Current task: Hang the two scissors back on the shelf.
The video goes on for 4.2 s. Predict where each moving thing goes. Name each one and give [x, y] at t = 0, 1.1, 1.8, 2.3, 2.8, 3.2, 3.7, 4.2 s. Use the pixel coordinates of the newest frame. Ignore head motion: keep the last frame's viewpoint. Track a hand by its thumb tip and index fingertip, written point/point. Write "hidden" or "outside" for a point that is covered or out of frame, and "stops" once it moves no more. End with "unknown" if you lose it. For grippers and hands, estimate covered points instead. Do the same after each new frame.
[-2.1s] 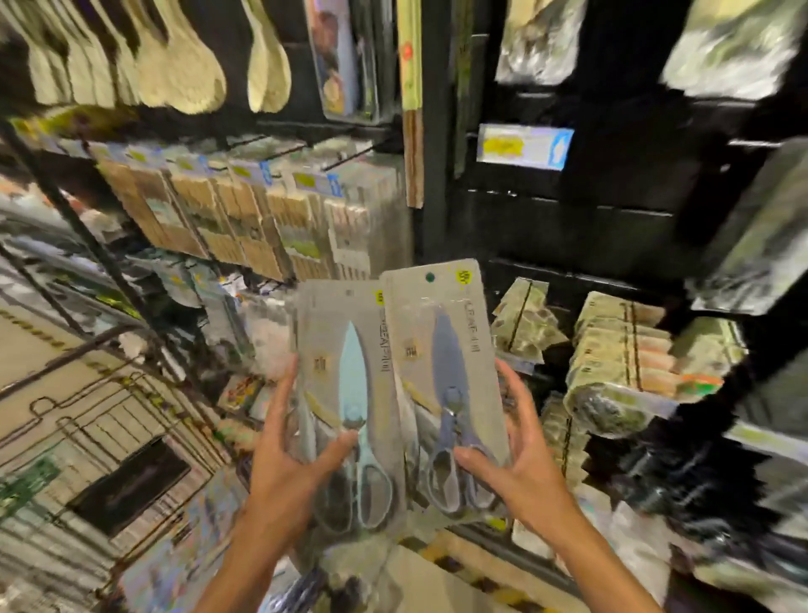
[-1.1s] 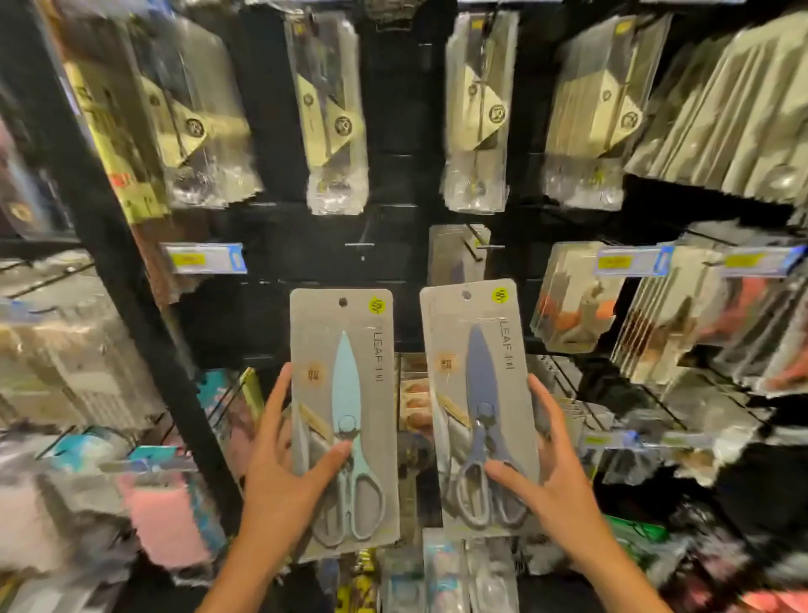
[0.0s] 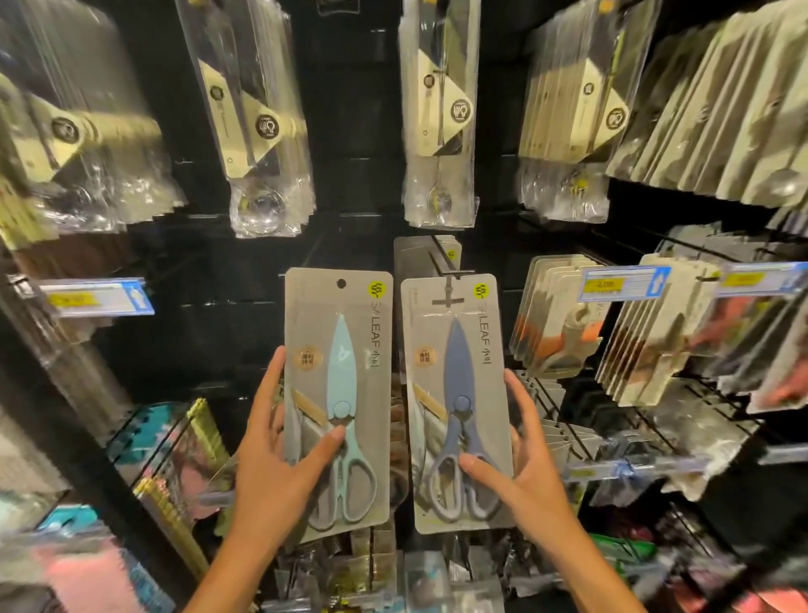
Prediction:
light blue scissors pack: [338, 402] [337, 376] [343, 359] [390, 387] [443, 398] [453, 386] [451, 388] [443, 335]
dark blue scissors pack: [457, 402] [443, 348] [447, 310] [447, 310] hidden hidden hidden hidden
left hand: [348, 432]/[283, 349] [344, 410]/[280, 328] [352, 397]/[286, 315] [398, 422]/[338, 338] [443, 437]/[393, 339] [453, 418]/[401, 324] [455, 416]/[401, 328] [448, 365]/[405, 296]
right hand: [462, 456]/[504, 373] [443, 387]/[481, 332] [454, 365]/[468, 323] [432, 401]/[444, 337] [481, 416]/[496, 358] [495, 400]/[505, 351] [489, 399]/[496, 353] [449, 350]/[475, 306]

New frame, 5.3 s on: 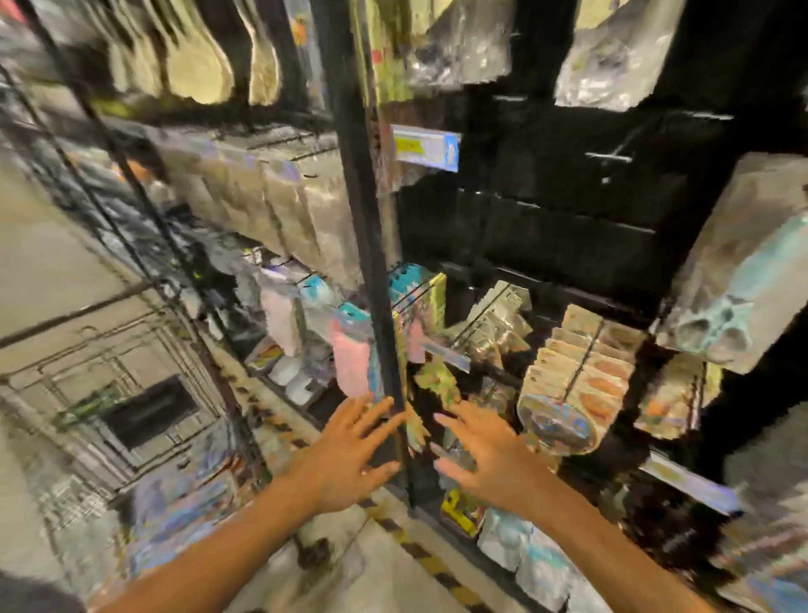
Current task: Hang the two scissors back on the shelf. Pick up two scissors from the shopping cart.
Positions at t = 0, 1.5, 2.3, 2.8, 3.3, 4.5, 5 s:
light blue scissors pack: hidden [204, 564] [204, 564] [204, 564] [201, 579] [127, 550] [122, 556]
left hand: [406, 460]/[409, 410] [99, 495]/[102, 523] [177, 565]/[156, 570] [179, 570]/[162, 571] [182, 576]/[165, 578] [132, 533]/[75, 536] unknown
right hand: [441, 458]/[442, 411] [172, 465]/[175, 459] [215, 536]/[205, 529] [225, 565]/[220, 537] [214, 556]/[209, 540] [188, 515]/[174, 494] [192, 524]/[166, 508]

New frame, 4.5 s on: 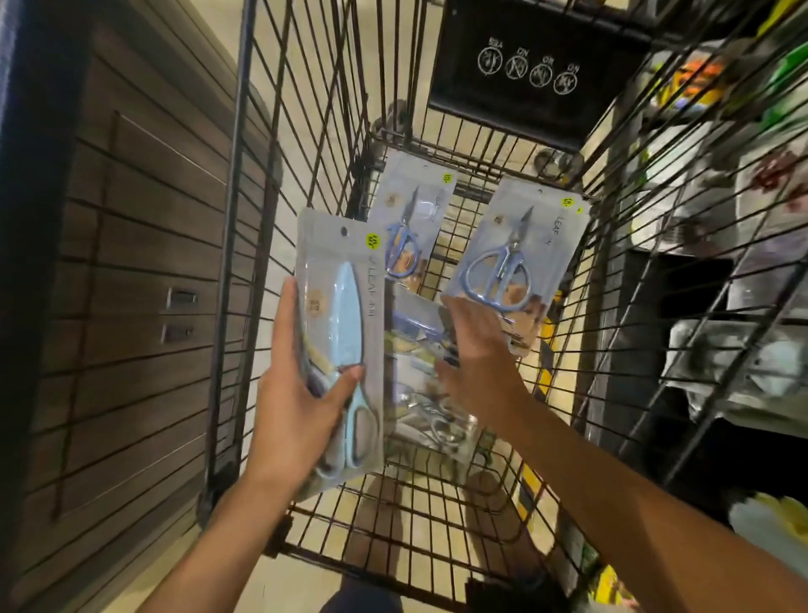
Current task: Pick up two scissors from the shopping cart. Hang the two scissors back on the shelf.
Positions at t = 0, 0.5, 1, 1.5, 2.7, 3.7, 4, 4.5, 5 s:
light blue scissors pack: [342, 351] [331, 353] [321, 354] [313, 376] hidden hidden hidden hidden hidden
dark blue scissors pack: [423, 326] [420, 337] [416, 372] [534, 383] hidden hidden hidden hidden hidden
right hand: [436, 368]/[446, 303] [426, 360]/[420, 302] [414, 388]/[419, 320] [536, 446]/[632, 321] unknown

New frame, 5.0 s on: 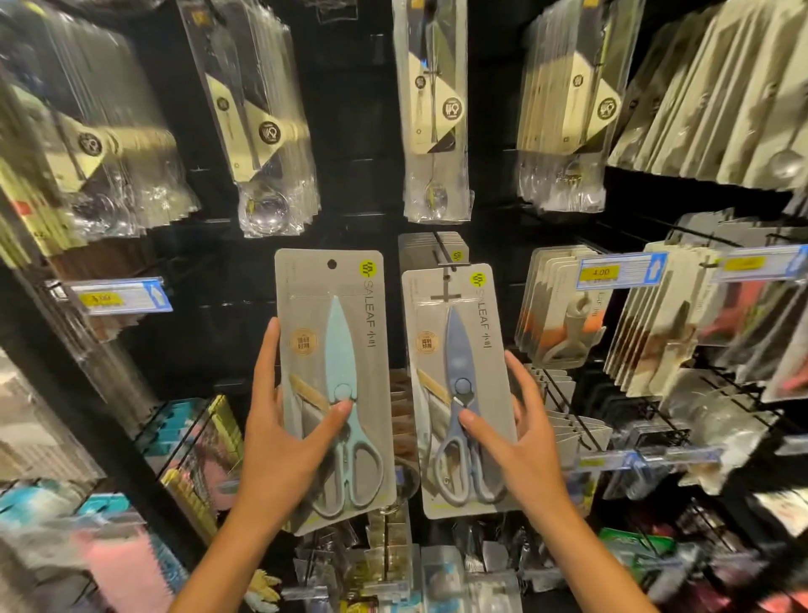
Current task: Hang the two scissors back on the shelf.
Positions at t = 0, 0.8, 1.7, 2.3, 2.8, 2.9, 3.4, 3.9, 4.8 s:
light blue scissors pack: [336, 387] [334, 356] [351, 357] [410, 382] [447, 374] [449, 375] [444, 340] [441, 315] hidden
dark blue scissors pack: [460, 389] [438, 338] [431, 314] [431, 314] hidden hidden hidden hidden hidden
left hand: [351, 406]/[278, 321] [348, 374]/[276, 292] [366, 379]/[299, 298] [413, 416]/[359, 324] [444, 400]/[398, 310] [446, 398]/[400, 308] [440, 360]/[408, 293] [435, 344]/[408, 293] outside
right hand: [465, 418]/[504, 356] [441, 357]/[480, 312] [402, 371]/[421, 313] [455, 398]/[465, 340] [487, 387]/[498, 334] [488, 383]/[497, 330] [457, 371]/[485, 305] [449, 352]/[476, 301] outside

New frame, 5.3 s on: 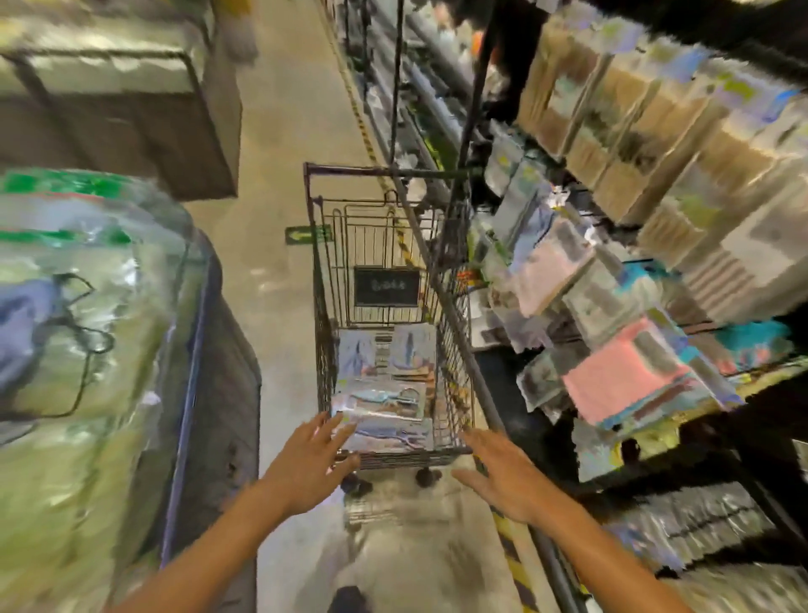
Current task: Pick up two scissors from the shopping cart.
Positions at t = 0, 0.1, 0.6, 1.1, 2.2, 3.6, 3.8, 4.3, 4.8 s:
light blue scissors pack: [383, 398] [383, 398] [383, 398] [383, 398] [383, 398] [375, 389] [362, 378] [348, 385] [346, 388]
left hand: [357, 453]/[353, 416] [341, 447]/[339, 418] [372, 397]/[354, 393] [403, 383]/[382, 382] [372, 415]/[359, 401] [385, 390]/[351, 365] [374, 386]/[345, 352] [357, 400]/[337, 363] [355, 402]/[335, 365]
right hand: [452, 464]/[460, 432] [440, 455]/[447, 428] [440, 399]/[431, 377] [435, 390]/[428, 377] [389, 418]/[387, 385] [395, 404]/[391, 383] [399, 415]/[398, 396] [394, 445]/[391, 413] [396, 446]/[390, 413]

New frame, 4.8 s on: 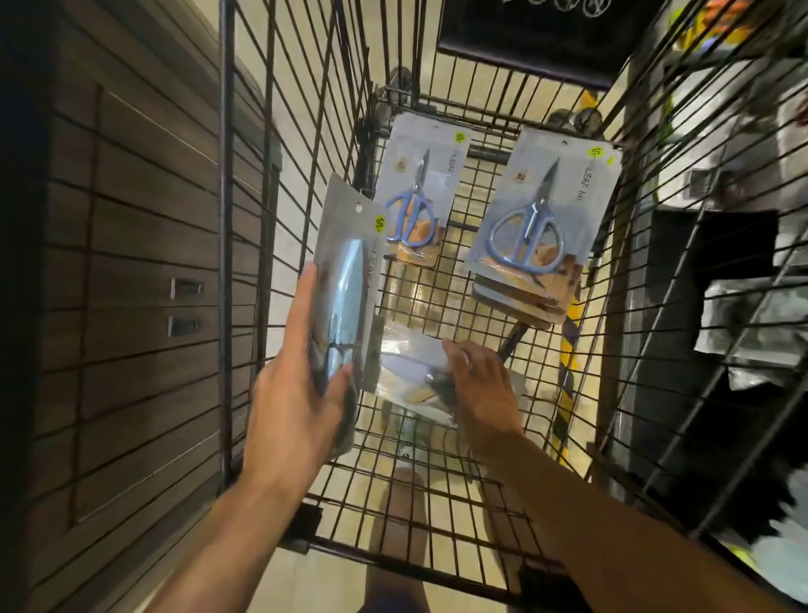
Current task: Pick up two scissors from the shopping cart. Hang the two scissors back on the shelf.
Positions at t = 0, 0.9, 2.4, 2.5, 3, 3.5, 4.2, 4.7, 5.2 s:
light blue scissors pack: [343, 316] [322, 232] hidden hidden hidden hidden hidden hidden hidden
dark blue scissors pack: [432, 379] [516, 317] hidden hidden hidden hidden hidden hidden hidden
left hand: [354, 368]/[305, 269] [332, 319]/[184, 82] unknown
right hand: [440, 406]/[448, 343] [498, 379]/[592, 242] unknown

